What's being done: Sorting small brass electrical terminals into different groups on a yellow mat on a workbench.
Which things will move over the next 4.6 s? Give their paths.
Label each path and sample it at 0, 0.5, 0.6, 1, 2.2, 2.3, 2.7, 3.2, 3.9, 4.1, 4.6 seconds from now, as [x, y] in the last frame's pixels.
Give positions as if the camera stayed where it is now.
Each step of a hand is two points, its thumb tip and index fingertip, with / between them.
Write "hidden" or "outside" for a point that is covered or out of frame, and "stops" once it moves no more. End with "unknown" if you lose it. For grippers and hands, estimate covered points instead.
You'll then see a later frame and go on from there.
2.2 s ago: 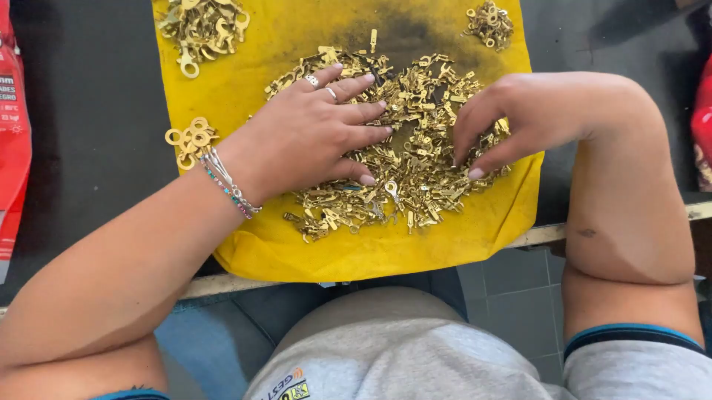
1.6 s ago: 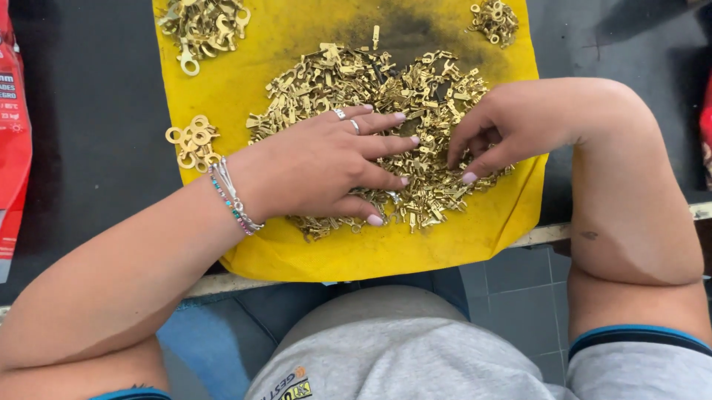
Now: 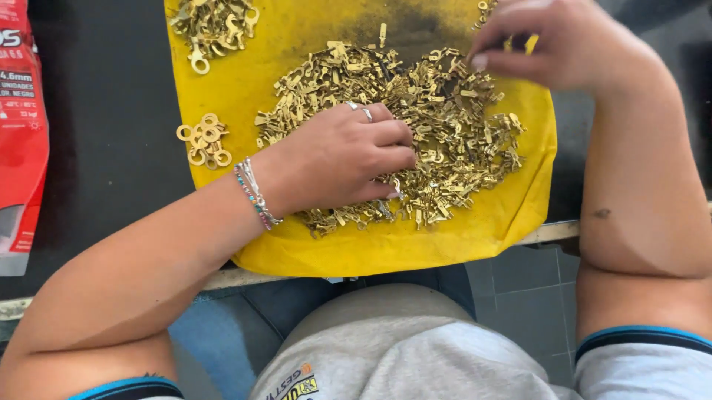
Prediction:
left hand: [391, 203]/[405, 167] [394, 207]/[422, 167] [394, 208]/[420, 166] [396, 218]/[417, 163] [384, 184]/[409, 134] [384, 183]/[411, 134] [386, 183]/[410, 133] [408, 141]/[396, 120] outside outside [385, 102]/[394, 67]

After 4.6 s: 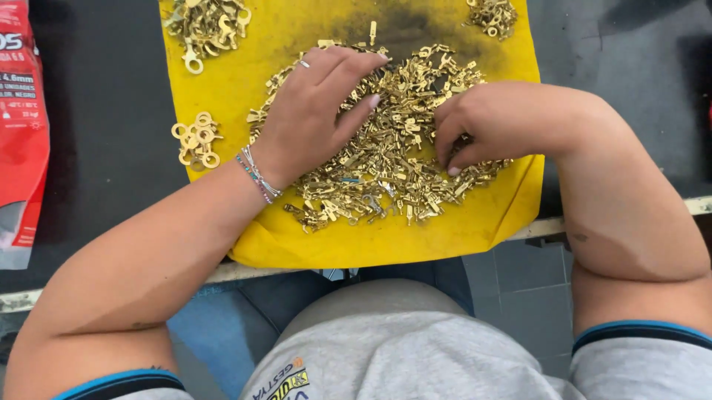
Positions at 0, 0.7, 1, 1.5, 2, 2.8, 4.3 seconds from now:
left hand: [375, 97]/[382, 62] [380, 110]/[386, 94] [406, 201]/[409, 175] [413, 168]/[413, 156] [404, 159]/[412, 140] outside outside
right hand: [454, 172]/[445, 173] [452, 166]/[445, 163] [471, 181]/[453, 175] [461, 164]/[455, 166] [445, 174]/[436, 167] [438, 139]/[426, 134] [446, 88]/[444, 82]

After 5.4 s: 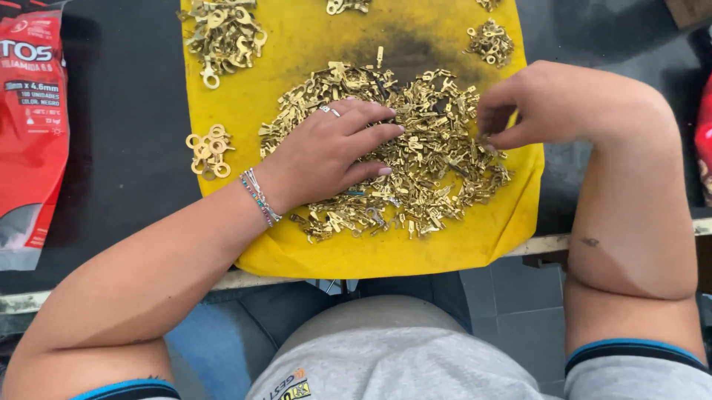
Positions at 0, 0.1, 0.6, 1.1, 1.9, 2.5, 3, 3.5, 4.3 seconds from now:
flat round-headed brass terminal: hidden [453, 144] [404, 135] [398, 132] hidden hidden hidden hidden hidden
left hand: [389, 169]/[396, 133] [388, 165]/[395, 131] [401, 162]/[392, 136] [394, 148]/[383, 130] unknown
right hand: [492, 145]/[489, 139] [471, 147]/[462, 140] [416, 142]/[411, 134] [413, 132]/[414, 126] [417, 114]/[417, 101] [416, 162]/[403, 144] [413, 191]/[403, 160] [409, 181]/[397, 146] [409, 181]/[398, 144]

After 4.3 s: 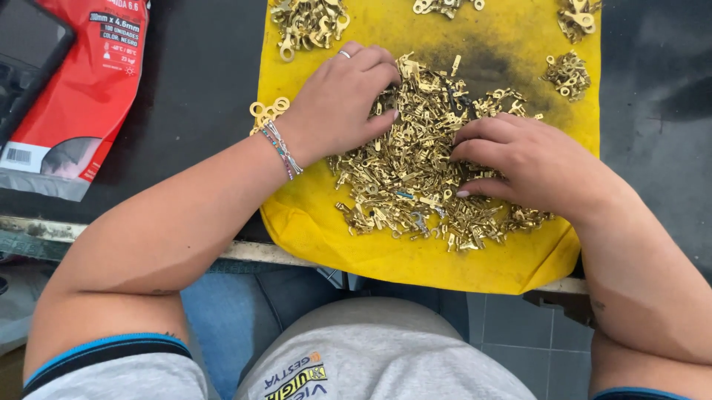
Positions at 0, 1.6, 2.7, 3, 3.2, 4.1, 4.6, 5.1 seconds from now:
left hand: [396, 115]/[394, 85] [363, 52]/[360, 20] [369, 146]/[392, 118] [361, 131]/[372, 116] [370, 139]/[370, 121] [386, 135]/[379, 132] [417, 128]/[414, 125] [422, 149]/[408, 129]
right hand: [460, 196]/[456, 156] [463, 197]/[459, 159] [457, 203]/[443, 166] [468, 194]/[475, 172] [469, 198]/[475, 175] [461, 203]/[454, 174] [457, 167]/[451, 139] [491, 138]/[495, 123]

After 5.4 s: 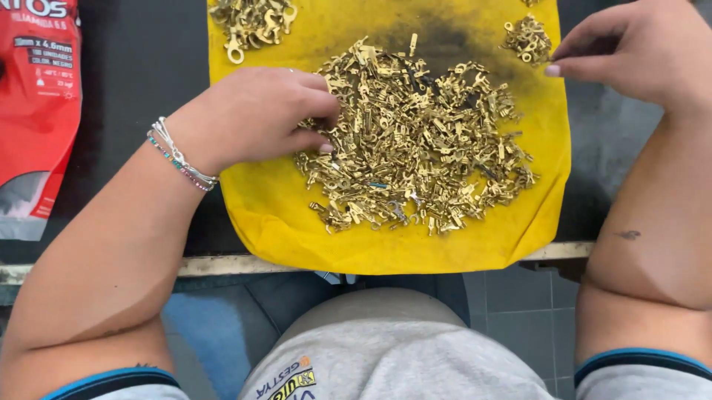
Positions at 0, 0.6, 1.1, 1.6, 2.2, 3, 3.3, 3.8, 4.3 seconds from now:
left hand: [329, 150]/[322, 129] [322, 130]/[327, 124] [325, 135]/[327, 118] [331, 120]/[320, 115] [329, 121]/[322, 114] [382, 116]/[374, 109] [392, 117]/[413, 112] [378, 140]/[388, 113] [367, 122]/[386, 105]
right hand: [550, 63]/[564, 54] [564, 21]/[574, 19] [550, 8]/[557, 10] [529, 22]/[543, 19] [519, 38]/[531, 31] [433, 135]/[425, 109] [429, 142]/[427, 127] [549, 27]/[560, 20] [496, 82]/[501, 69]

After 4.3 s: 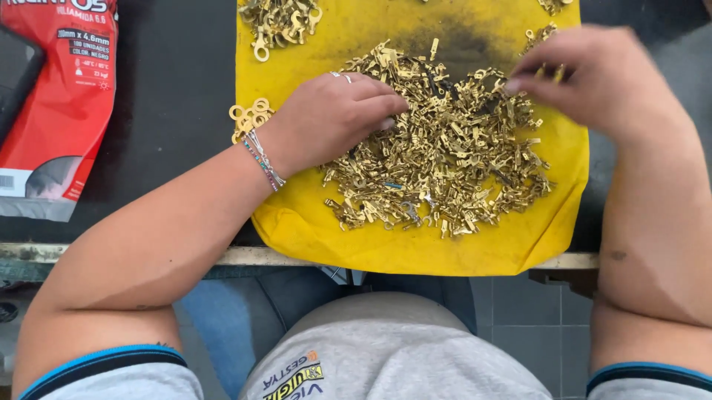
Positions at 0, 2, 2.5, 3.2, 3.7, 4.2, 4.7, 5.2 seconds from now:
left hand: [384, 123]/[403, 107] [387, 142]/[403, 119] [386, 143]/[397, 124] [388, 144]/[398, 125] [386, 147]/[398, 124] [397, 171]/[415, 128] [392, 170]/[418, 146] [392, 185]/[420, 147]
right hand: [513, 89]/[519, 77] [588, 17]/[604, 7] [507, 78]/[511, 66] [492, 72]/[487, 69] [580, 25]/[585, 4] [550, 50]/[552, 49] [517, 157]/[501, 154] [521, 168]/[500, 161]

